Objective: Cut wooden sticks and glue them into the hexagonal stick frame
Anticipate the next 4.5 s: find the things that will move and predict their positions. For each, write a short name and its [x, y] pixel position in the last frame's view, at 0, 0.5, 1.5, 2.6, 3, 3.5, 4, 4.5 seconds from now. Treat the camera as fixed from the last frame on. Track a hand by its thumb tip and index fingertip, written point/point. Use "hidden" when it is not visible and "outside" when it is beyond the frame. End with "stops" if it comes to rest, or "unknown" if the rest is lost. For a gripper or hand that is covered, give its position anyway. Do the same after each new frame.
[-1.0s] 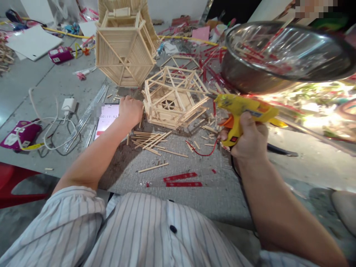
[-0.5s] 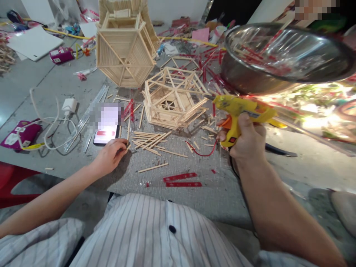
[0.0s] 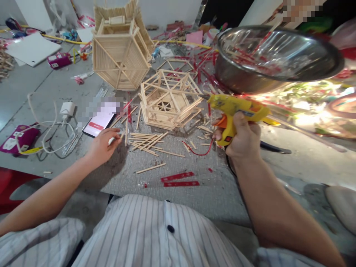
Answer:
yellow hot glue gun: [237, 111] [247, 107] [210, 122] [207, 105] [225, 99] [214, 98] [184, 95] [180, 95]
short wooden stick: [116, 138] [178, 130] [187, 139] [183, 126] [181, 119] [143, 102] [140, 99] [143, 99]
left hand: [121, 139]/[120, 141] [183, 135]/[172, 137] [197, 145]/[185, 148] [189, 131]/[181, 133] [186, 123]/[174, 128] [143, 106]/[142, 110] [137, 97]/[136, 98] [140, 99]/[138, 100]
right hand: [237, 113]/[226, 115] [235, 117]/[228, 118] [188, 136]/[193, 134] [182, 125]/[189, 120] [203, 114]/[205, 117] [205, 108]/[207, 120] [172, 104]/[186, 112] [173, 107]/[188, 112]

